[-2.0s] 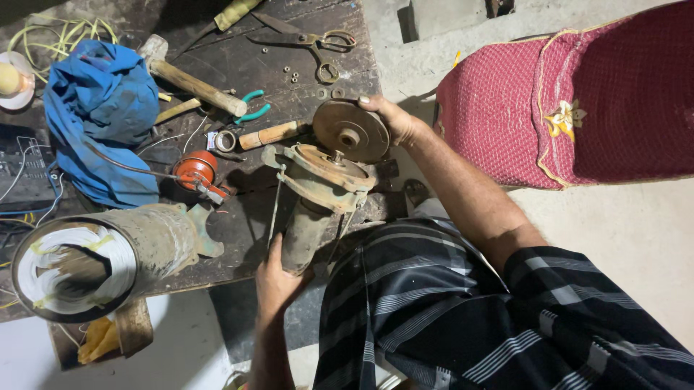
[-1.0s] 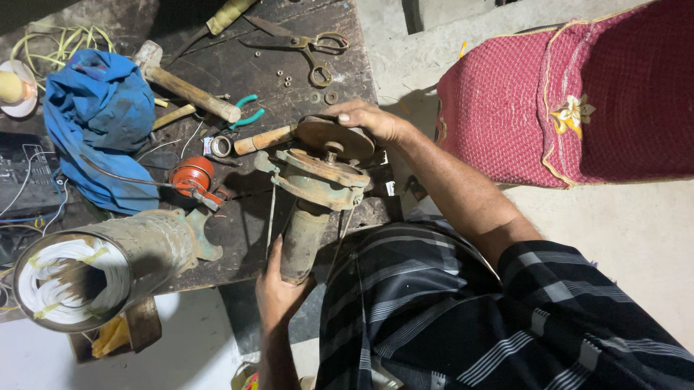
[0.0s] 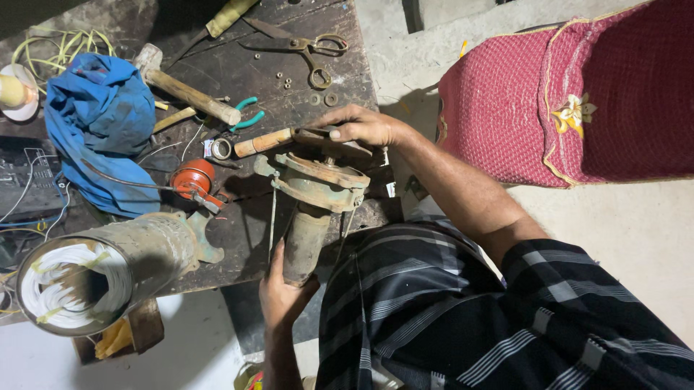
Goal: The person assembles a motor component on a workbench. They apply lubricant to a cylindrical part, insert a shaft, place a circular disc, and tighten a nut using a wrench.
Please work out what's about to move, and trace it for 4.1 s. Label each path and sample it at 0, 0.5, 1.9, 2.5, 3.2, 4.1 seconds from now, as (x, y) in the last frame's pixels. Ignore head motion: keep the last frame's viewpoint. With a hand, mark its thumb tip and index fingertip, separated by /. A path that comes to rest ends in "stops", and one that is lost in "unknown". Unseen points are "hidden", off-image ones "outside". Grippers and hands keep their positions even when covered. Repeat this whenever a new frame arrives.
left hand: (313, 279)/(281, 238) (314, 279)/(281, 238) (316, 280)/(282, 239) (306, 276)/(276, 234) (311, 272)/(274, 235) (318, 265)/(285, 229)
right hand: (334, 140)/(311, 129) (335, 145)/(308, 131) (329, 166)/(306, 137) (317, 112)/(299, 106) (351, 173)/(302, 127) (367, 168)/(324, 123)

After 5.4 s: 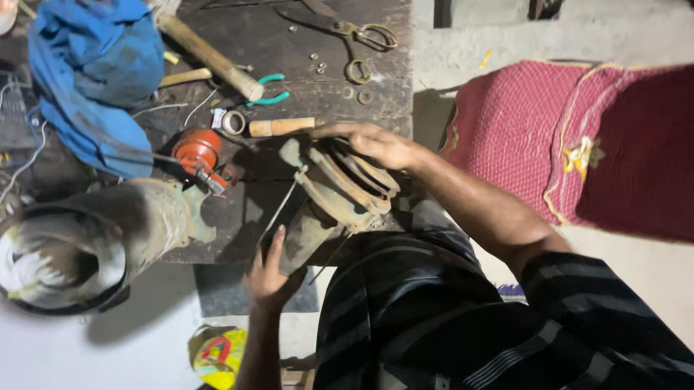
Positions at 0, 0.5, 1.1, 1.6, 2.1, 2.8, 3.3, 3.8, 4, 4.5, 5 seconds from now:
rusty round impeller disc: (363, 167) (354, 178) (353, 170) stops
motor rotor with green end housing: (323, 208) (304, 209) (310, 201) (312, 200) (315, 199) (314, 200) (300, 205) stops
large flat washer: (365, 96) (365, 96) (365, 96) (365, 96) (365, 96) (368, 94) (371, 92) (349, 179) (353, 203) (365, 219) (371, 219)
left hand: (302, 267)/(281, 227) (280, 247)/(262, 212) (300, 231)/(275, 205) (298, 229)/(273, 201) (299, 229)/(273, 200) (305, 228)/(278, 199) (298, 236)/(268, 211) (315, 241)/(301, 218) (337, 235)/(326, 207) (359, 234)/(339, 207) (362, 232)/(347, 210)
right hand: (355, 141)/(316, 137) (357, 173)/(354, 141) (355, 163)/(354, 146) (363, 163)/(360, 139) (378, 108)/(379, 101) (364, 105)/(366, 80) (366, 103)/(372, 98) (360, 192)/(366, 184) (370, 219)/(375, 216) (377, 235)/(376, 208) (380, 233)/(374, 213)

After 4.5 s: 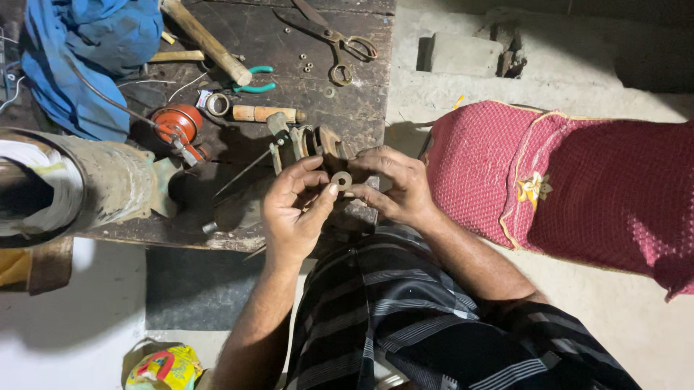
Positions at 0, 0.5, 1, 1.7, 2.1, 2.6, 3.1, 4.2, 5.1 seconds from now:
large flat washer: (342, 181) (347, 181) (368, 152) (380, 139) (337, 167) (232, 211) (212, 230) (234, 141) (321, 180)
large wooden-handled hammer: (198, 36) (198, 36) (198, 36) (198, 36) (198, 36) (198, 36) (213, 13) (221, 14) (221, 14)
left hand: (335, 190)/(320, 161) (338, 187)/(327, 163) (270, 206)/(259, 197) (292, 201)/(284, 194) (328, 182)/(318, 167) (236, 221)/(230, 216) (215, 238)/(210, 235) (235, 158)/(228, 146) (320, 199)/(308, 188)
right hand: (351, 194)/(353, 165) (354, 191)/(350, 171) (371, 153)/(368, 150) (384, 140)/(379, 139) (346, 167)/(343, 159) (242, 93)/(239, 68) (263, 29)/(243, 13) (278, 89)/(273, 86) (339, 190)/(334, 169)

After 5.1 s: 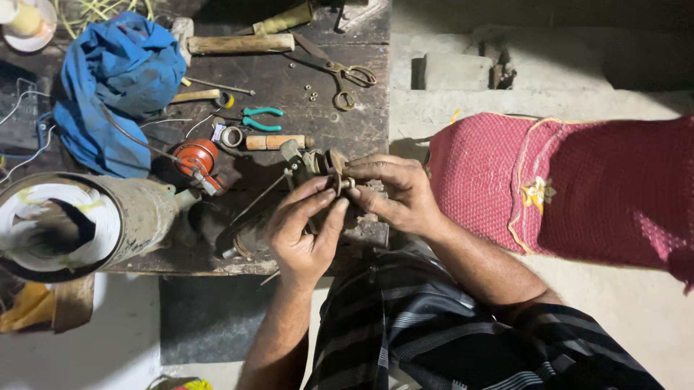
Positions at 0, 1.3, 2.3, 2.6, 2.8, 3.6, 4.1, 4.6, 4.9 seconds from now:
large flat washer: (338, 185) (342, 185) (356, 184) (370, 190) (371, 185) (379, 187) (374, 179) (380, 181) (380, 181)
small metal lock washer: (335, 117) hidden (376, 155) (376, 178) (368, 184) (375, 185) (373, 181) (379, 183) (378, 183)
short hex bolt: (348, 184) (343, 183) (354, 185) (369, 188) (371, 186) (379, 188) (370, 181) (376, 183) (377, 182)
left hand: (339, 203)/(327, 193) (332, 193)/(336, 174) (357, 196)/(355, 174) (371, 197)/(342, 158) (374, 199)/(343, 159) (379, 201)/(371, 177) (370, 190)/(368, 175) (376, 190)/(374, 181) (379, 190)/(377, 180)
right hand: (357, 194)/(350, 175) (339, 124)/(337, 123) (386, 150)/(381, 144) (393, 182)/(389, 175) (391, 191)/(385, 183) (393, 189)/(390, 175) (388, 194)/(380, 170) stops

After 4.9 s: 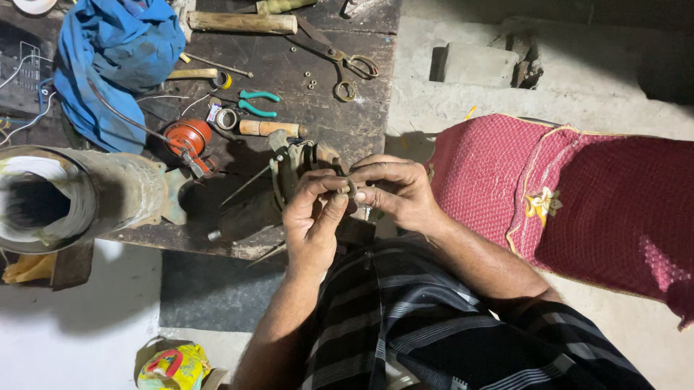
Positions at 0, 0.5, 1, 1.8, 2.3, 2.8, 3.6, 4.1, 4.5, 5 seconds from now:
rusty round impeller disc: (327, 158) (327, 158) (327, 158) (357, 166) (371, 160) (347, 172) (359, 168) (351, 172) stops
motor rotor with green end housing: (273, 195) (273, 195) (273, 195) (290, 192) (301, 185) (283, 195) (285, 197) (278, 201) stops
large flat washer: (348, 188) (360, 174) (350, 171) (362, 166) (365, 163) hidden hidden hidden hidden hidden
small metal lock washer: (350, 188) (360, 174) (351, 171) hidden hidden hidden hidden hidden hidden hidden
short hex bolt: (345, 190) (359, 174) (346, 172) (364, 168) (367, 165) (359, 168) (351, 172) stops
left hand: (345, 198)/(344, 188) (333, 199)/(320, 174) (262, 215)/(255, 198) (312, 208)/(285, 178) (334, 202)/(300, 159) (309, 213)/(277, 180) (311, 211)/(285, 177) (300, 210)/(273, 182) stops
right hand: (358, 198)/(353, 180) (370, 182)/(365, 169) (358, 174)/(354, 164) (368, 172)/(364, 160) (369, 174)/(364, 162) (366, 179)/(361, 164) (356, 183)/(354, 168) stops

